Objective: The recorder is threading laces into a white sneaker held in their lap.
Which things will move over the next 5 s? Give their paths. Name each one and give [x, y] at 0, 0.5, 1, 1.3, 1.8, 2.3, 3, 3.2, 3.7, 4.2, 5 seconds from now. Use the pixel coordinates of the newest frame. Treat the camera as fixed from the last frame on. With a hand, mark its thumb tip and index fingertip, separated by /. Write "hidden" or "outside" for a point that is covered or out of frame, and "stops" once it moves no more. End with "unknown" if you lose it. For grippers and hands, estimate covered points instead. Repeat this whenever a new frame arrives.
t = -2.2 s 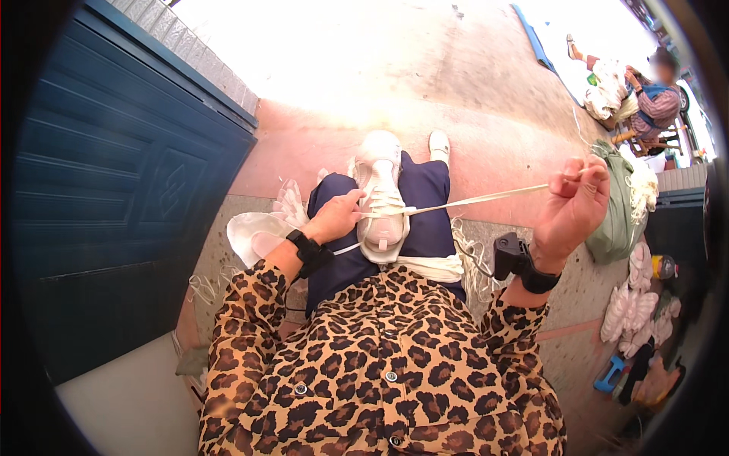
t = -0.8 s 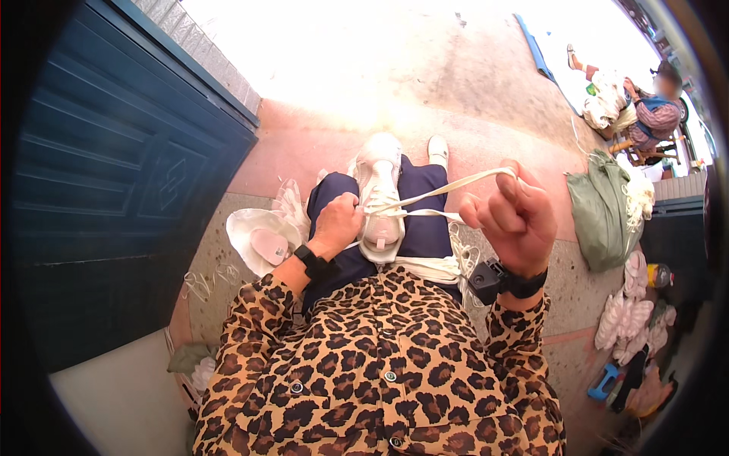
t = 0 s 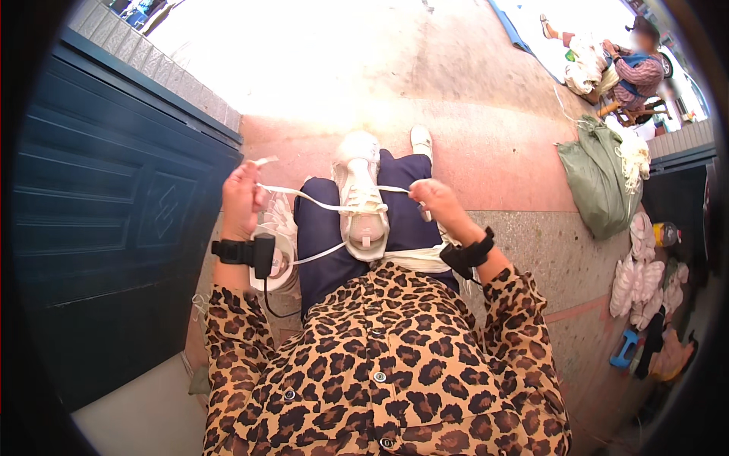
white sneaker: [362, 198] [364, 200] [363, 198] [362, 198] [363, 198] [362, 197] [360, 192] [360, 191] [364, 197] [363, 198] [335, 201]
cream shoelace: [359, 206] [359, 209] [360, 209] [361, 207] [371, 207] [364, 205] [365, 204] [365, 202] [374, 204] stops
white bowl-shaped cover with pink device: [277, 258] [277, 258] [277, 258] [277, 258] [277, 258] [277, 258] [277, 258] [277, 258] [277, 258] [277, 258] [262, 258]
left hand: [256, 164]/[264, 172] [338, 228]/[339, 227] [340, 225]/[341, 228] [344, 220]/[341, 223] [352, 231]/[348, 224] [357, 234]/[360, 227] [377, 220]/[383, 221] [382, 221]/[388, 220] [357, 202]/[355, 202] [363, 154]/[360, 155] [241, 241]/[233, 241]
right hand: [424, 183]/[419, 190] [400, 207]/[391, 204] [394, 200]/[388, 181] [396, 200]/[395, 190] [471, 176]/[461, 170] [408, 222]/[405, 219] [393, 222]/[393, 219] [394, 220]/[390, 211] [407, 230]/[408, 229] [406, 261]/[411, 259] [448, 198]/[432, 187]

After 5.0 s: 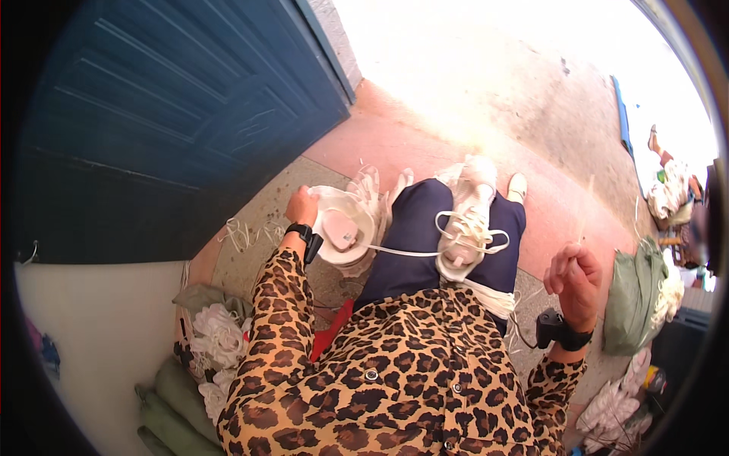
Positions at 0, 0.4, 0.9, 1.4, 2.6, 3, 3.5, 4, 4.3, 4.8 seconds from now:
white sneaker: hidden hidden [412, 191] [466, 224] [453, 221] [456, 218] [463, 226] [468, 218] [468, 218] [462, 222]
cream shoelace: hidden hidden hidden hidden hidden [541, 237] [459, 255] [460, 266] [459, 265] [472, 272]
white bowl-shaped cover with pink device: [341, 226] [335, 198] [351, 201] [348, 201] [342, 226] stops
left hand: [317, 196]/[308, 193] [306, 160]/[299, 168] [363, 211]/[370, 212] [393, 243]/[397, 224] [430, 278]/[440, 272] [438, 268]/[443, 263] [445, 262]/[444, 257] [451, 271]/[456, 274] [468, 280]/[462, 277] [462, 211]/[458, 203]
right hand: [569, 265]/[562, 250] [389, 272]/[400, 230] [388, 230]/[391, 223] [484, 245]/[472, 222] [479, 253]/[462, 250] [530, 234]/[524, 222] [476, 272]/[477, 269] [449, 284]/[446, 288] [465, 261]/[459, 261] [485, 214]/[482, 213]

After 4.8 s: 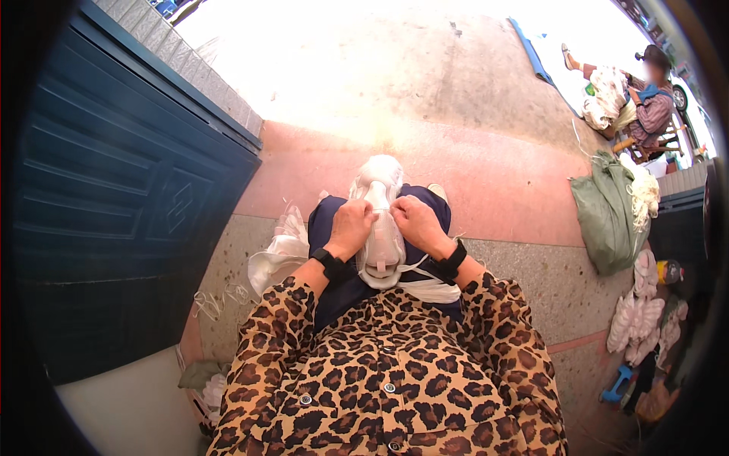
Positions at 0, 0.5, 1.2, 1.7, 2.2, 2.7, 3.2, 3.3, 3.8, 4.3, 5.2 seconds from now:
cream shoelace: [406, 268] [405, 267] [404, 265] [344, 202] [370, 213] [376, 211] stops
left hand: [375, 215]/[368, 208] [376, 212]/[370, 209] [374, 212]/[369, 207] [174, 173]/[175, 174] [90, 193]/[94, 202] [355, 225]/[357, 223] [354, 216]/[354, 219] [354, 215]/[354, 218] [358, 212]/[356, 214] [367, 223]/[360, 218] [366, 223]/[366, 216]
right hand: [395, 210]/[394, 210] [391, 209]/[394, 211] [385, 209]/[379, 201] [439, 235]/[438, 222] [628, 219]/[627, 212] [434, 211]/[436, 212] [400, 217]/[401, 219] [400, 213]/[400, 216] [396, 208]/[399, 207] [393, 222]/[399, 217] [398, 226]/[394, 219]

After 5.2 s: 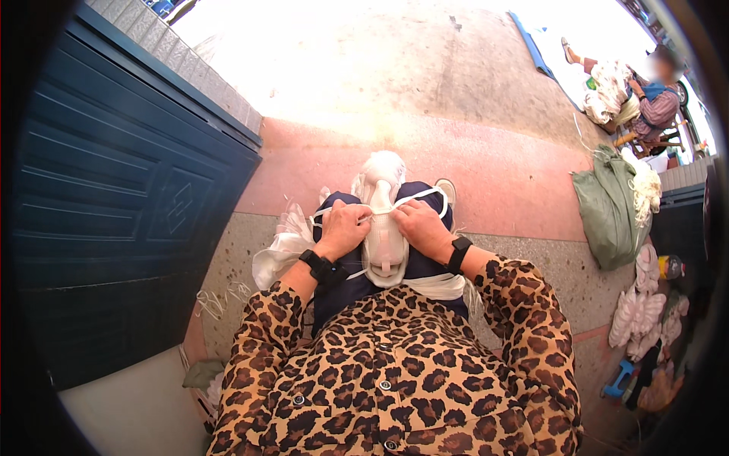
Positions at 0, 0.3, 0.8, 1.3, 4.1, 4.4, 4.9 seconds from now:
cream shoelace: [384, 210] [380, 207] [375, 208] [392, 207] hidden hidden [487, 172]
left hand: [368, 221]/[368, 214] [369, 220]/[369, 214] [369, 218]/[368, 213] [390, 227]/[390, 219] [393, 187]/[400, 176] [371, 180]/[374, 177] [366, 205]/[361, 208]
right hand: [401, 223]/[397, 216] [398, 224]/[392, 216] [379, 221]/[383, 217] [407, 231]/[411, 232] unknown

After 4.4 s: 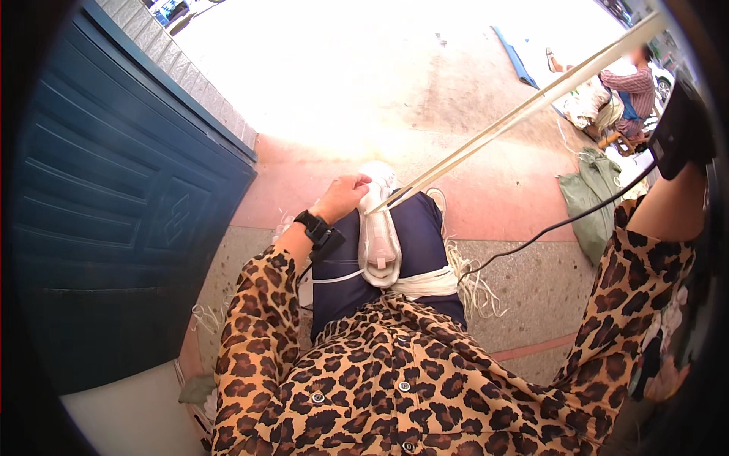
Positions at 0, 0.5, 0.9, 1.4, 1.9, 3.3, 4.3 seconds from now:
cream shoelace: hidden [477, 168] [387, 213] [383, 214] [402, 214] [380, 211] [371, 210]
left hand: [367, 188]/[369, 186] [362, 213]/[358, 216] [367, 209]/[362, 208] [361, 215]/[362, 217] [360, 209]/[359, 213] [145, 146]/[142, 165] [357, 224]/[354, 227]

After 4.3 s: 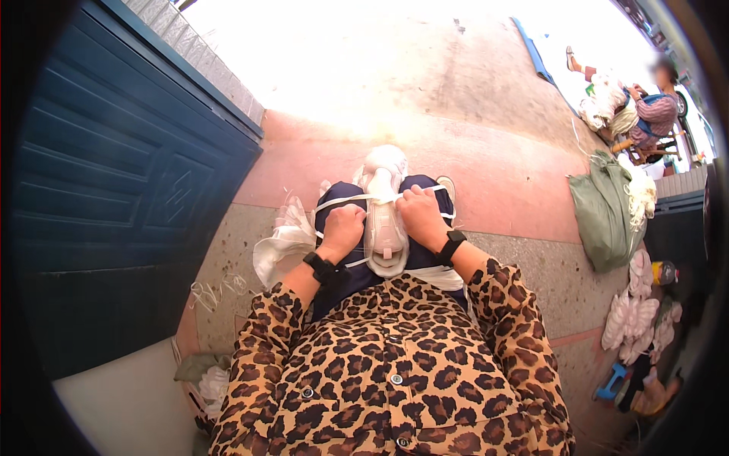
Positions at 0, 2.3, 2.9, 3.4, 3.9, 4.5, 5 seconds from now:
cream shoelace: [379, 198] [504, 199] [404, 204] [402, 206] [473, 184] [390, 210] [383, 207]
left hand: [364, 212]/[361, 215] [393, 180]/[392, 169] [363, 195]/[361, 177] [362, 193]/[359, 177] [401, 201]/[399, 198] [149, 140]/[153, 146] [332, 197]/[334, 209]
right hand: [402, 210]/[404, 209] [702, 174]/[693, 165] [379, 214]/[381, 215] [462, 143]/[484, 155] unknown

